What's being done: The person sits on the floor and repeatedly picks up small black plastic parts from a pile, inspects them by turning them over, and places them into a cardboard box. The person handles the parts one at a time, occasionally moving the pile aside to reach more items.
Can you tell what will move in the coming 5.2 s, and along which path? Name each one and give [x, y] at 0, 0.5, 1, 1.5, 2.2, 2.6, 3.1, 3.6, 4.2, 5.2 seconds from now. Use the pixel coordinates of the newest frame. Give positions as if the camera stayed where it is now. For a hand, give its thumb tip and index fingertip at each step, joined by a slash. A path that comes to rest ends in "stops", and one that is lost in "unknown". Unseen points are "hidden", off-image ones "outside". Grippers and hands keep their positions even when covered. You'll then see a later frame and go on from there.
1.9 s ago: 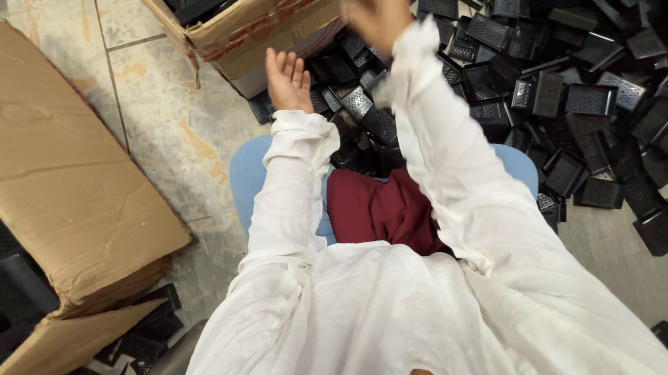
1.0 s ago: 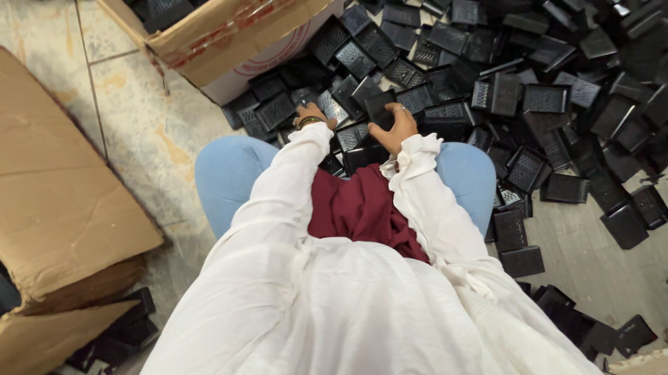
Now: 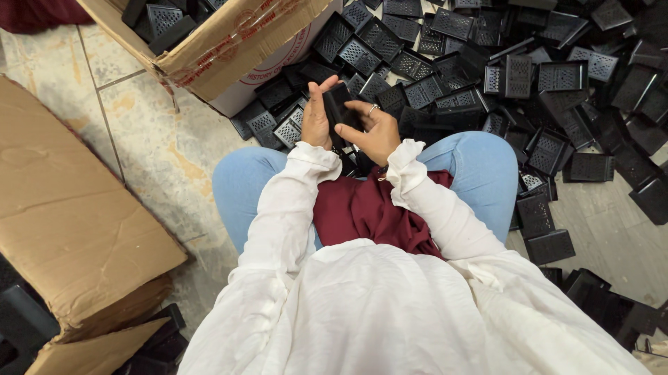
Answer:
black perforated plastic part: [340, 110] [331, 108] [345, 75] hidden hidden hidden hidden hidden hidden hidden
black perforated plastic part: [333, 117] [329, 110] [344, 77] hidden hidden hidden hidden hidden hidden hidden
black perforated plastic part: hidden hidden hidden [325, 156] [272, 93] [298, 106] [302, 109] [310, 115] [319, 120] [322, 128]
black perforated plastic part: hidden hidden hidden hidden hidden [341, 75] [351, 68] [393, 116] hidden hidden
black perforated plastic part: hidden hidden hidden hidden hidden hidden hidden hidden [379, 80] [354, 109]
left hand: [307, 87]/[335, 78] [312, 83]/[325, 72] [347, 92]/[339, 91] unknown
right hand: [340, 130]/[346, 105] [353, 118]/[349, 105] [373, 100]/[370, 90] [325, 153]/[323, 127] [327, 106]/[322, 105] [341, 89]/[341, 84] [357, 94]/[356, 84] [381, 104]/[384, 89] [373, 94]/[398, 51] [406, 135]/[404, 100]

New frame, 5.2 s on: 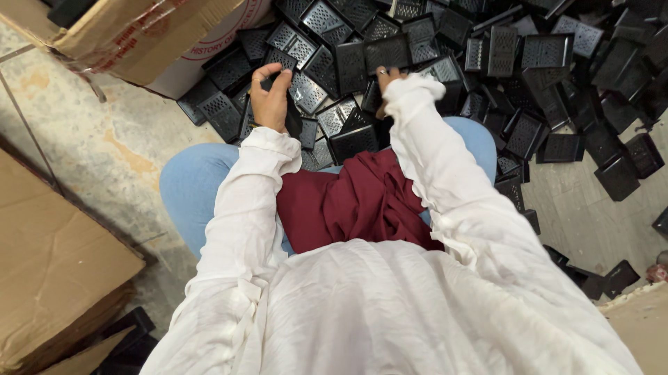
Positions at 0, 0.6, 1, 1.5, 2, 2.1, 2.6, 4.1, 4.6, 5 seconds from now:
black perforated plastic part: [288, 108] [287, 109] [291, 107] [309, 102] [297, 88] [300, 87] [301, 87] hidden hidden hidden
black perforated plastic part: hidden hidden [363, 74] [326, 76] [303, 83] [306, 83] [306, 85] hidden hidden hidden
black perforated plastic part: hidden hidden hidden hidden hidden hidden hidden [347, 122] [342, 77] [300, 88]
left hand: [287, 68]/[278, 62] [288, 64]/[279, 58] [307, 65]/[300, 64] [314, 64]/[318, 65] [249, 51]/[295, 43] [252, 52]/[297, 44] [268, 64]/[293, 56] unknown
right hand: [381, 113]/[379, 73] [368, 107]/[371, 85] [366, 62]/[376, 44] [322, 103]/[334, 70] [305, 112]/[312, 86] [306, 111]/[313, 85] [308, 115]/[313, 88] [340, 123]/[349, 86] [379, 72]/[364, 56] [329, 103]/[327, 93]

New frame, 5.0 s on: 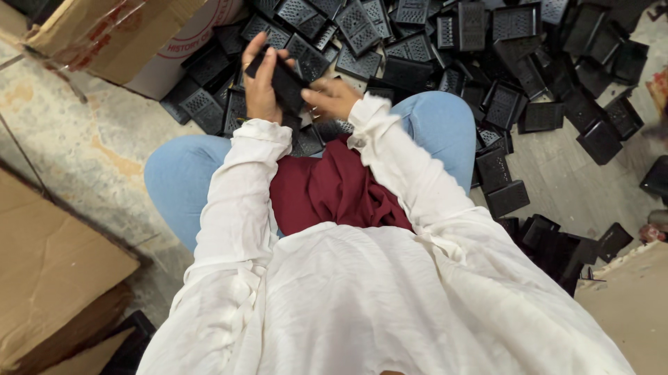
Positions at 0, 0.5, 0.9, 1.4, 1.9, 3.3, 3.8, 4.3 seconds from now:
black perforated plastic part: [280, 79] [280, 89] [284, 90] [293, 104] [289, 89] [286, 77] hidden hidden
black perforated plastic part: hidden [472, 18] [472, 18] [394, 32] [297, 75] [286, 72] hidden hidden
black perforated plastic part: hidden hidden hidden hidden hidden hidden [343, 84] [278, 85]
left hand: [269, 54]/[260, 36] [270, 56]/[260, 48] [278, 63]/[268, 54] [289, 65]/[288, 67] [283, 52]/[283, 45] [278, 45]/[273, 42] outside [257, 52]/[260, 43]
right hand: [310, 92]/[308, 84] [365, 58]/[376, 26] [433, 70]/[450, 0] [394, 30]/[394, 22] [301, 96]/[300, 69] [321, 77]/[321, 65] [350, 67]/[347, 50] [346, 49]/[361, 39]

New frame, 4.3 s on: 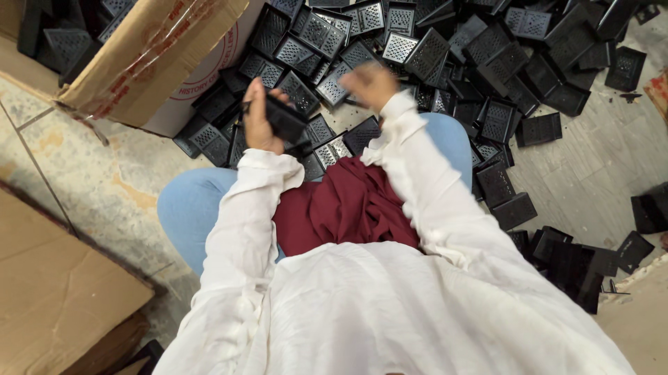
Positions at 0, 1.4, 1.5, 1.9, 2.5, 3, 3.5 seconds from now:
black perforated plastic part: [280, 117] [296, 134] [301, 133] [283, 119] [289, 115] [291, 115] [296, 99]
black perforated plastic part: hidden [332, 85] [311, 100] [297, 106] [293, 111] [294, 111] [299, 98]
left hand: [260, 88]/[262, 80] [298, 97]/[298, 102] [302, 99]/[301, 107] [246, 91]/[282, 80] [243, 94]/[282, 80] [255, 92]/[285, 77] [290, 92]/[282, 71]
right hand: [341, 79]/[355, 69] [338, 85]/[333, 65] [322, 102]/[321, 80] [297, 123]/[301, 98] [293, 135]/[296, 105] [291, 135]/[295, 104] [322, 109]/[318, 95]

